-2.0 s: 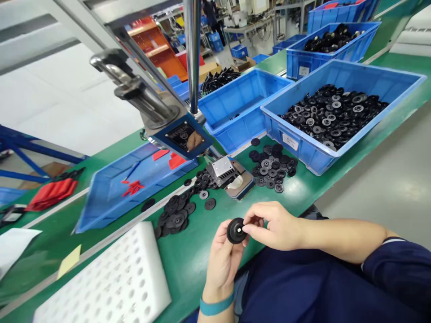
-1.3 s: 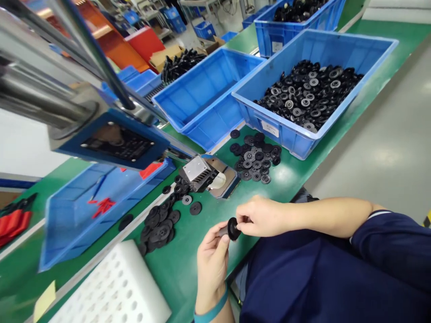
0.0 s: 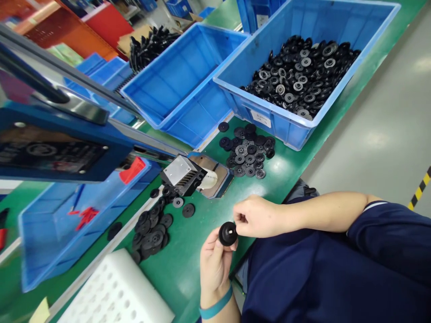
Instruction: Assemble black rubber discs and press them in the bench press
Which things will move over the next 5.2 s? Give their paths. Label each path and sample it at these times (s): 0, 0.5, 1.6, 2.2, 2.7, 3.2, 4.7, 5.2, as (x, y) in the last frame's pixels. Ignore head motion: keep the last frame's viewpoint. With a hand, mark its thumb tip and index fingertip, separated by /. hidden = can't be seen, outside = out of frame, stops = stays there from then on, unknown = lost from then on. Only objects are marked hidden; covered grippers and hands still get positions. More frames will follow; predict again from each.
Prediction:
left hand: (221, 238)/(229, 229) (221, 238)/(228, 230) (220, 237)/(228, 239) (217, 237)/(230, 248) (220, 237)/(234, 252) (226, 234)/(240, 234) outside unknown
right hand: (240, 227)/(241, 227) (234, 233)/(235, 232) (234, 235)/(235, 234) (235, 236)/(237, 230) (239, 232)/(239, 235) (238, 261)/(224, 234) (234, 194)/(231, 189) (200, 236)/(192, 219)

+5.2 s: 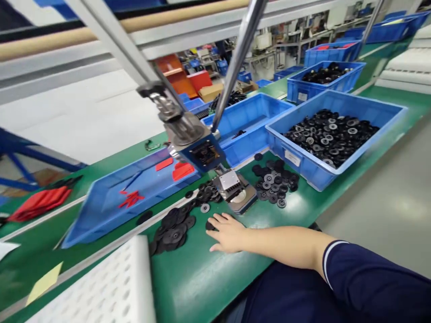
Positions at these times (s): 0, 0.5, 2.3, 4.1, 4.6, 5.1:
flat black rubber disc: (211, 225) (258, 225) hidden (252, 250) (251, 253) (254, 241)
metal spindle: hidden (187, 293) hidden (252, 258) (251, 263) (255, 245)
small black hubbed disc: (281, 203) (281, 203) (283, 202) (255, 245) (254, 252) (258, 238)
right hand: (212, 250)/(209, 230) (256, 229)/(254, 219) (279, 210)/(284, 200) (249, 262)/(252, 243) (251, 266)/(254, 250) (256, 248)/(252, 234)

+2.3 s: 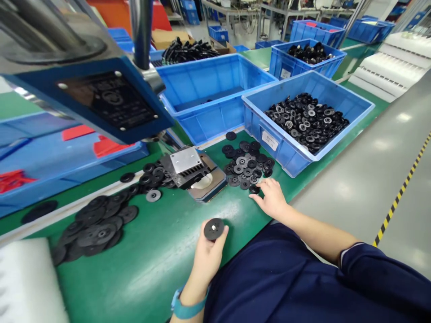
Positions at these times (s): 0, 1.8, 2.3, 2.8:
flat black rubber disc: hidden (214, 243) (215, 243) (220, 232)
metal spindle: hidden (214, 252) (213, 258) (218, 238)
small black hubbed disc: (255, 189) (216, 243) (216, 249) (222, 233)
right hand: (249, 197)/(256, 187) (208, 262)/(214, 238) (211, 265)/(217, 245) (219, 243)/(216, 227)

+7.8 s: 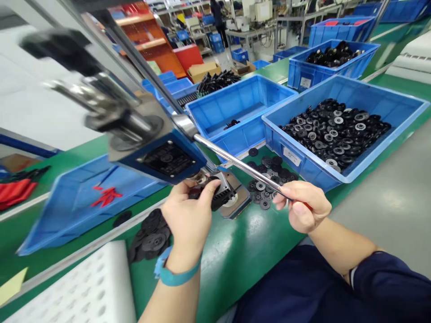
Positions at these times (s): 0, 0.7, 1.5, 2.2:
flat black rubber disc: (210, 186) (212, 186) (235, 260) (243, 260)
metal spindle: (199, 184) (203, 186) (235, 256) (239, 260)
small black hubbed disc: (213, 185) (223, 217) (236, 258) (246, 258)
steel press lever with red grip: (249, 171) (256, 177) (196, 62) (196, 62)
left hand: (216, 183)/(203, 186) (222, 178)/(208, 187) (233, 251)/(238, 259) (237, 259)/(243, 251)
right hand: (293, 208)/(285, 193) (291, 200)/(284, 193) (242, 283)/(238, 254) (250, 263)/(253, 258)

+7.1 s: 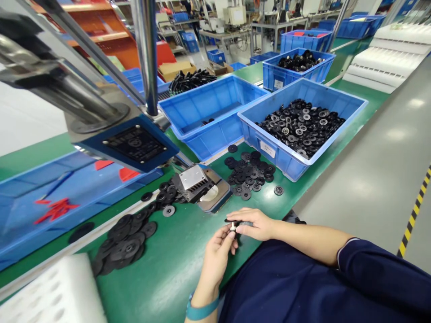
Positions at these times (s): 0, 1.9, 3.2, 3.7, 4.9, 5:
flat black rubber disc: (233, 221) (217, 241) (218, 242) (220, 245) (218, 254) (218, 255)
metal spindle: (231, 231) (217, 243) (218, 244) (220, 246) (221, 256) (221, 257)
small black hubbed disc: (246, 195) (246, 195) (255, 202) (246, 209) (220, 251) (221, 253)
left hand: (234, 230)/(233, 227) (228, 233)/(225, 245) (231, 234)/(225, 244) (232, 234)/(227, 245) (228, 242)/(228, 254) (228, 242)/(229, 254)
right hand: (237, 233)/(227, 221) (270, 260)/(262, 241) (254, 215)/(254, 193) (245, 219)/(244, 206) (218, 266)/(223, 251) (219, 264)/(223, 251)

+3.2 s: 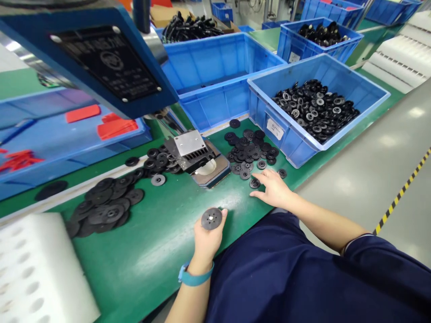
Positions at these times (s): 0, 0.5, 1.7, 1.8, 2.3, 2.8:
flat black rubber disc: (211, 218) (214, 221) (212, 229) (212, 230) (210, 226) (226, 204)
metal spindle: (211, 220) (214, 222) (214, 231) (215, 232) (209, 228) (218, 210)
small black hubbed disc: (255, 183) (246, 188) (216, 229) (216, 231) (211, 227) (231, 202)
left hand: (226, 211)/(218, 220) (228, 212)/(221, 222) (222, 218)/(221, 230) (223, 219)/(222, 230) (220, 218)/(219, 227) (222, 214)/(212, 211)
right hand: (251, 196)/(253, 174) (243, 199)/(243, 185) (211, 241)/(218, 227) (212, 239)/(219, 227) (210, 234)/(214, 221) (237, 195)/(233, 207)

